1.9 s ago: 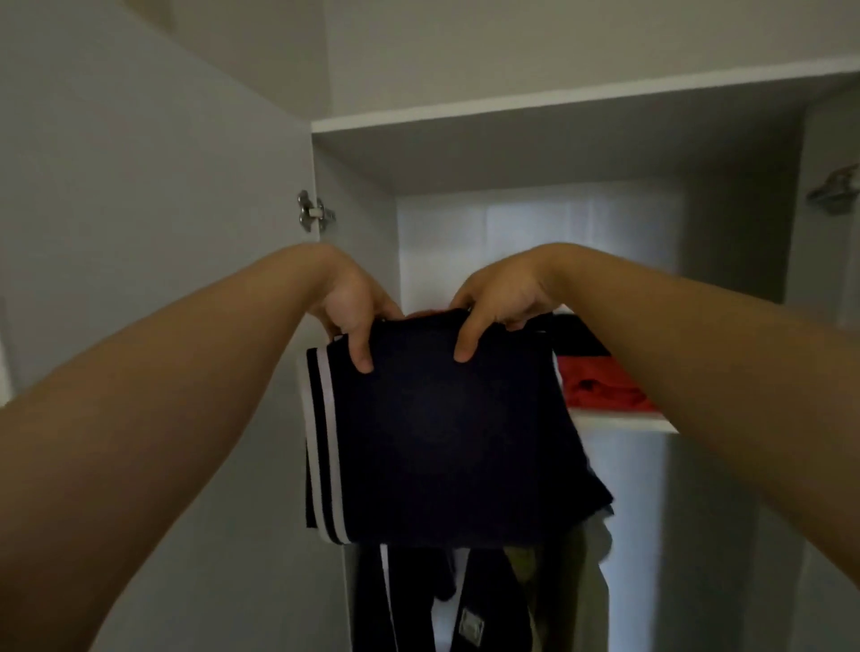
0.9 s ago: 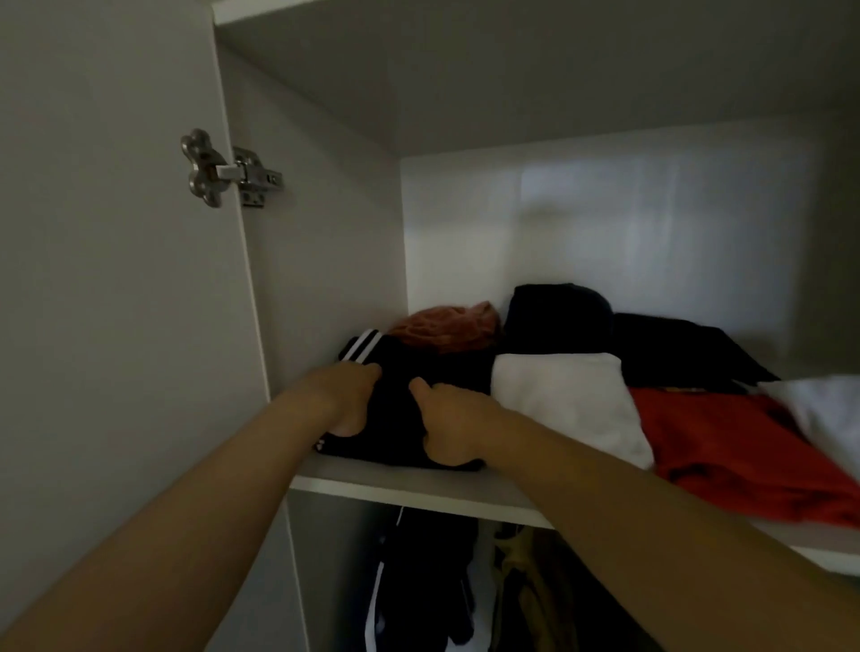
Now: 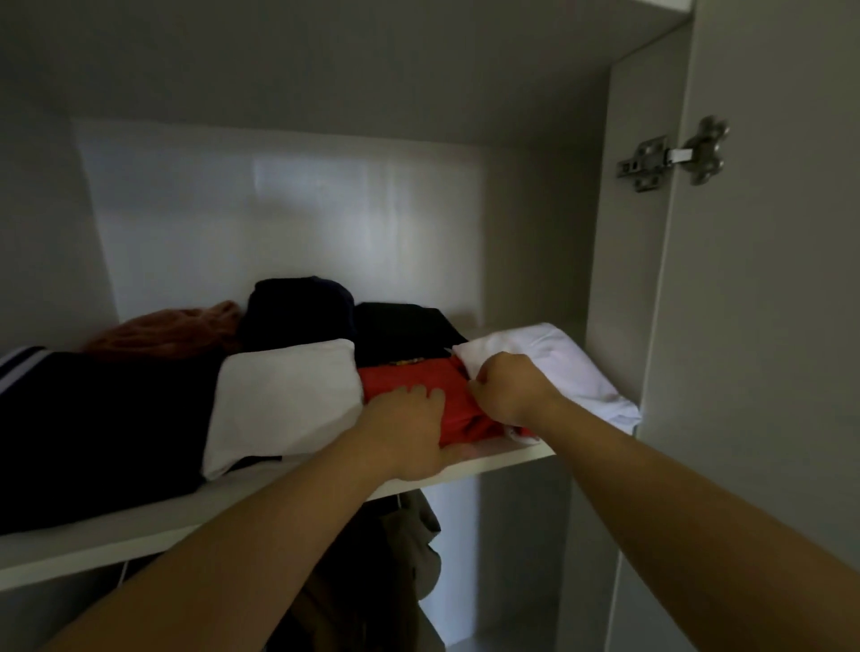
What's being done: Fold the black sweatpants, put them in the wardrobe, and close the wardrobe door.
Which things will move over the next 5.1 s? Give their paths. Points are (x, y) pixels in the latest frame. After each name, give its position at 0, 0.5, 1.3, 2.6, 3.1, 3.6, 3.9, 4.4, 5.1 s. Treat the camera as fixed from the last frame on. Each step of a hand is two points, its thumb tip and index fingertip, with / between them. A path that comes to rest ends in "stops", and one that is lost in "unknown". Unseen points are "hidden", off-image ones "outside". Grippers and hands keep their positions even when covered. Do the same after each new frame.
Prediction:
folded red garment: (437, 397) (434, 393) (446, 375) (535, 357) (524, 351) (478, 350) (497, 358) (506, 342) (287, 342)
folded white garment with red trim: (564, 370) (564, 370) (564, 370) (564, 370) (516, 371) (496, 390) (529, 403) (550, 394) (294, 412)
left hand: (472, 446)/(435, 406) (431, 418)/(431, 398) (449, 390)/(442, 362) (530, 309)/(491, 321) (484, 321)/(480, 342) (452, 282)/(415, 349) (461, 367)/(462, 382) (476, 343)/(480, 350) (247, 361)/(254, 357)
right hand: (472, 379)/(483, 394) (436, 373)/(454, 402) (442, 355)/(441, 357) (566, 359)/(589, 332) (529, 349)/(550, 363) (528, 326)/(554, 332) (521, 347)/(541, 390) (539, 332)/(528, 356) (321, 331)/(327, 338)

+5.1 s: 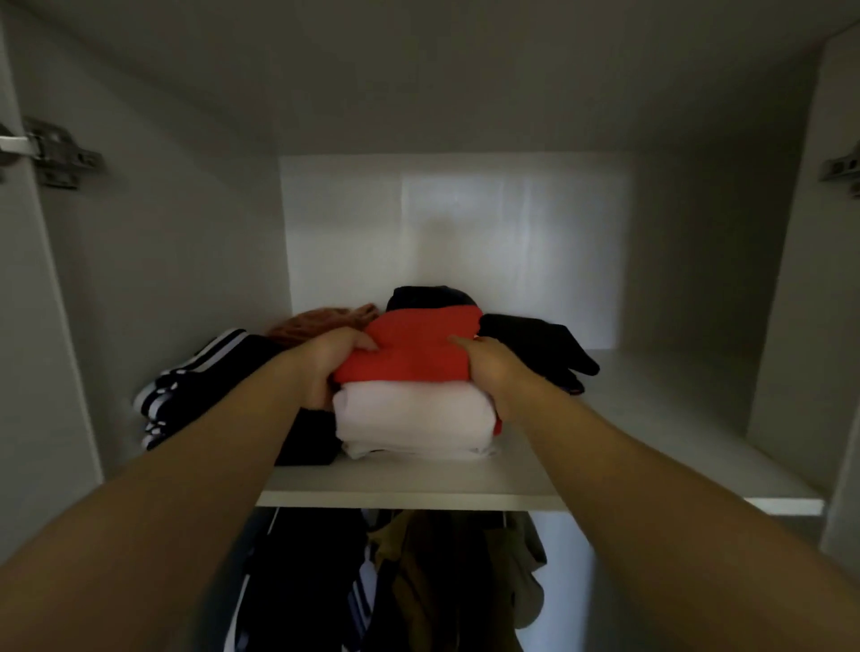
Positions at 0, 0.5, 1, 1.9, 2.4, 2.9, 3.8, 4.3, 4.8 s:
folded red garment: (414, 345) (483, 345) (514, 344) (528, 356) (584, 354) (613, 351) stops
folded white garment with red trim: (414, 410) (530, 408) (531, 405) (550, 410) (610, 412) (622, 403) stops
folded white garment with black patch: (414, 446) (475, 451) (475, 430) (507, 450) (572, 452) (565, 430) stops
dark navy folded bundle: (430, 298) (430, 298) (430, 298) (430, 298) (430, 298) (430, 298) (430, 319) (425, 271) (368, 208)
left hand: (380, 358)/(386, 355) (480, 375)/(472, 388) (443, 308)/(441, 346) (501, 350)/(496, 341) (566, 351)/(554, 339) (468, 308)/(456, 333) (418, 315)/(422, 330) (412, 284)/(399, 287) (357, 212)/(350, 235)
right hand: (444, 338)/(450, 345) (513, 287)/(548, 315) (556, 334)/(613, 352) (531, 340)/(539, 330) (597, 338)/(599, 334) (541, 298)/(548, 292) (452, 311)/(442, 333) (462, 251)/(434, 290) (408, 214)/(414, 230)

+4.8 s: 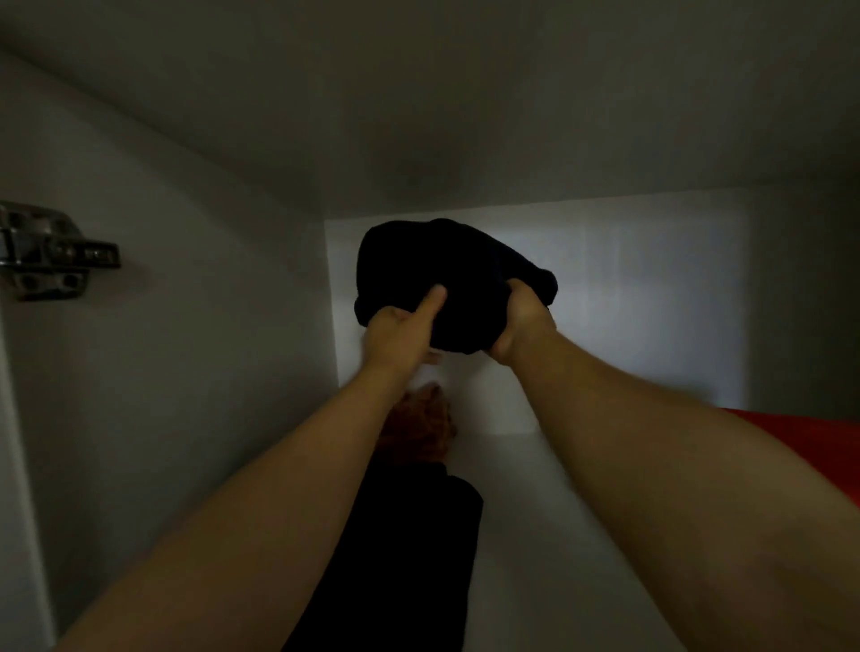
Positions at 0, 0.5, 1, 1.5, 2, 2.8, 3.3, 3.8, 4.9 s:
dark navy folded bundle: (450, 280) (391, 379) (392, 392) (386, 381) (385, 393) stops
left hand: (441, 288)/(430, 316) (357, 377)/(356, 321) (354, 407)/(367, 364) (363, 390)/(359, 357) (381, 530)/(379, 564) outside outside outside unknown
right hand: (495, 282)/(497, 299) (434, 356)/(444, 355) (393, 385)/(395, 365) (408, 347)/(410, 362) (470, 462)/(459, 470) outside outside outside unknown

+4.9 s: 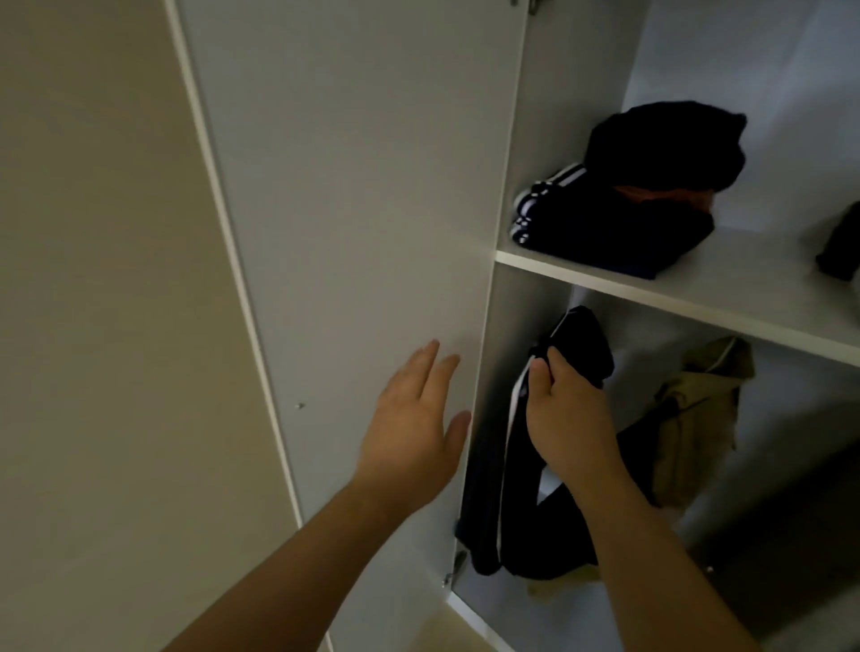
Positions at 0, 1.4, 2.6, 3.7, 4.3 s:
white wardrobe door: (363, 269) (538, 289) (663, 284) (625, 240) (625, 238)
left hand: (466, 408)/(452, 352) (665, 530)/(693, 427) outside (702, 376)/(780, 319) (694, 377)/(761, 326)
right hand: (540, 356)/(548, 340) outside unknown

